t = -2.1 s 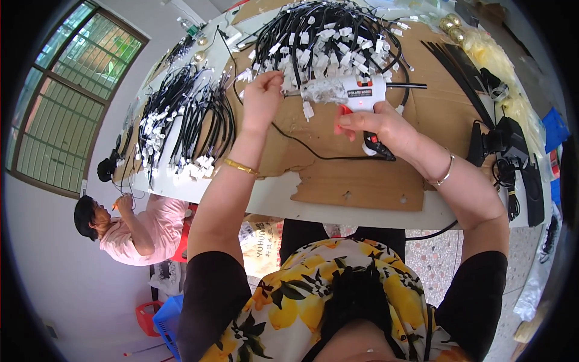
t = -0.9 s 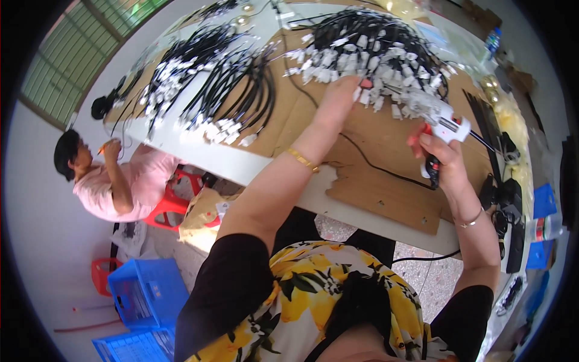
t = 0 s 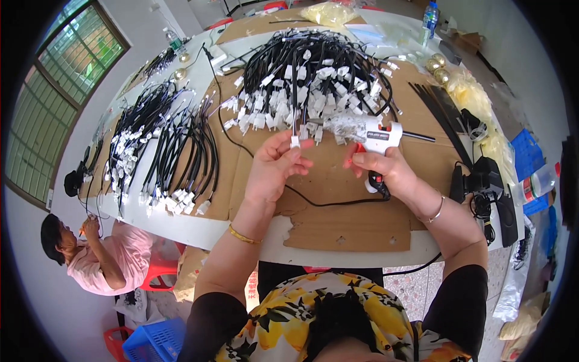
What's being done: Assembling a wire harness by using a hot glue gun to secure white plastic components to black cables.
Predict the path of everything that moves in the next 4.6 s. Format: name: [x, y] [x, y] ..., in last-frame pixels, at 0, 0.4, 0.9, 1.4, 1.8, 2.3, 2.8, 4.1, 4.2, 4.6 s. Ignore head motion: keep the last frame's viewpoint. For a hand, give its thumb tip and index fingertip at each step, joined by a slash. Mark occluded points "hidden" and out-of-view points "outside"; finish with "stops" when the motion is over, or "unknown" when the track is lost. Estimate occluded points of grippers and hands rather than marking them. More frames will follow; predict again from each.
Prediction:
white hot glue gun: [373, 134] [373, 136] [370, 141] [367, 139] [363, 142] [359, 147] [357, 147] [359, 141] stops
black cable with white connector: [295, 83] [311, 77] [323, 86] [312, 89] [310, 87] [321, 91] [322, 91] [316, 89] stops
right hand: [359, 157]/[352, 156] [357, 159]/[351, 157] [354, 166]/[348, 161] [352, 165]/[348, 153] [351, 169]/[347, 154] [346, 171]/[345, 157] [343, 172]/[345, 157] [346, 168]/[348, 153] stops

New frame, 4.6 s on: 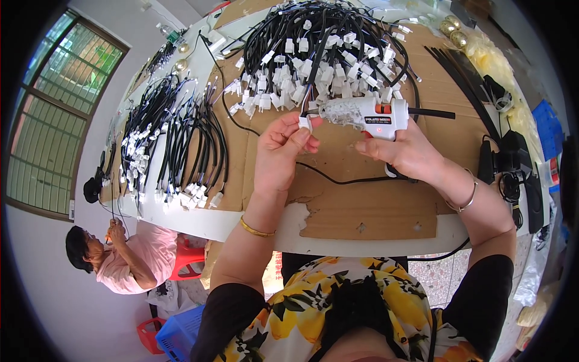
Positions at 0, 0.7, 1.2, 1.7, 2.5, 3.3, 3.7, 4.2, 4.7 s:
black cable with white connector: [318, 58] [316, 57] [335, 63] [337, 63] [339, 64] [343, 65] [341, 67] [341, 67] [342, 61]
left hand: [304, 129]/[308, 116] [303, 129]/[297, 120] [303, 127]/[298, 121] [295, 125]/[293, 120] stops

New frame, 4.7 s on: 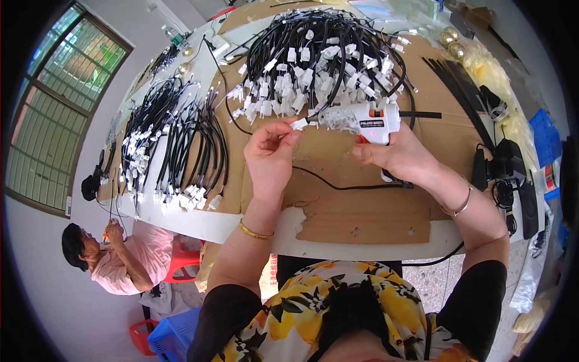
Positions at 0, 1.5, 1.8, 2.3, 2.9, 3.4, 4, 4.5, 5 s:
black cable with white connector: [342, 72] [342, 73] [342, 73] [342, 74] [338, 73] [332, 71] [331, 71] [330, 71] [325, 72]

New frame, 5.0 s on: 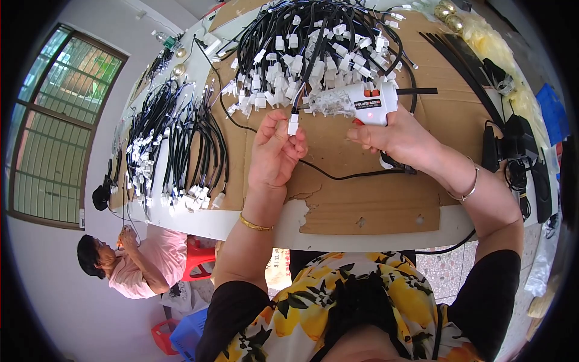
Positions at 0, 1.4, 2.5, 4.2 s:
white hot glue gun: [365, 101] [366, 99] [374, 94] [372, 101]
black cable with white connector: [313, 56] [310, 55] [265, 32] [229, 146]
left hand: [281, 121]/[287, 114] [281, 121]/[283, 116] [238, 84]/[225, 82] [237, 194]/[227, 193]
right hand: [353, 135]/[353, 127] [351, 133]/[357, 133] [361, 124]/[359, 126] [363, 130]/[362, 129]

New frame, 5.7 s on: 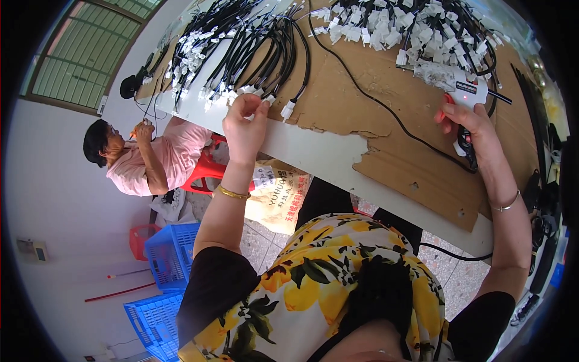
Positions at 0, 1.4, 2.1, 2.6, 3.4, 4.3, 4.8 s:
black cable with white connector: [294, 56] [292, 58] [291, 60] [279, 61] [271, 60] stops
left hand: [264, 104]/[258, 101] [271, 103]/[277, 96] [239, 102]/[239, 85] [232, 82]/[233, 73] [266, 114]/[258, 114] [289, 122]/[278, 105] [332, 140]/[326, 130]

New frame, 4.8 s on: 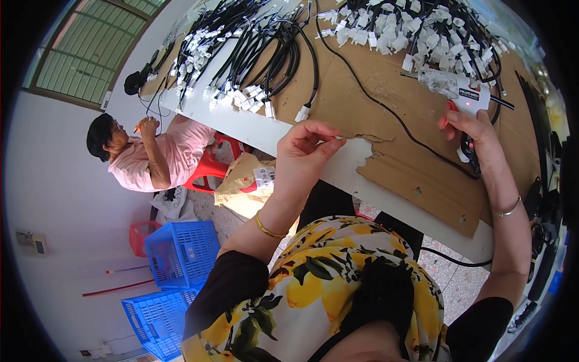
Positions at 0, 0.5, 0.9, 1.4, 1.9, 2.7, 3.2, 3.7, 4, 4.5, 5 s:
left hand: [336, 143]/[331, 132] [317, 139]/[313, 130] [322, 142]/[317, 130] [324, 158]/[333, 149] [298, 122]/[289, 109] [286, 45]/[281, 46] [303, 10]/[307, 10] [309, 15]/[310, 15] [299, 7]/[298, 7] outside outside
right hand: [452, 112]/[445, 123] [451, 112]/[446, 121] [451, 112]/[446, 119] [450, 110]/[446, 114] [449, 112]/[446, 121] [447, 114]/[444, 115] [448, 112]/[443, 114] [449, 114]/[445, 118] [449, 114]/[444, 116] [447, 117]/[441, 110] [446, 114]/[442, 112]

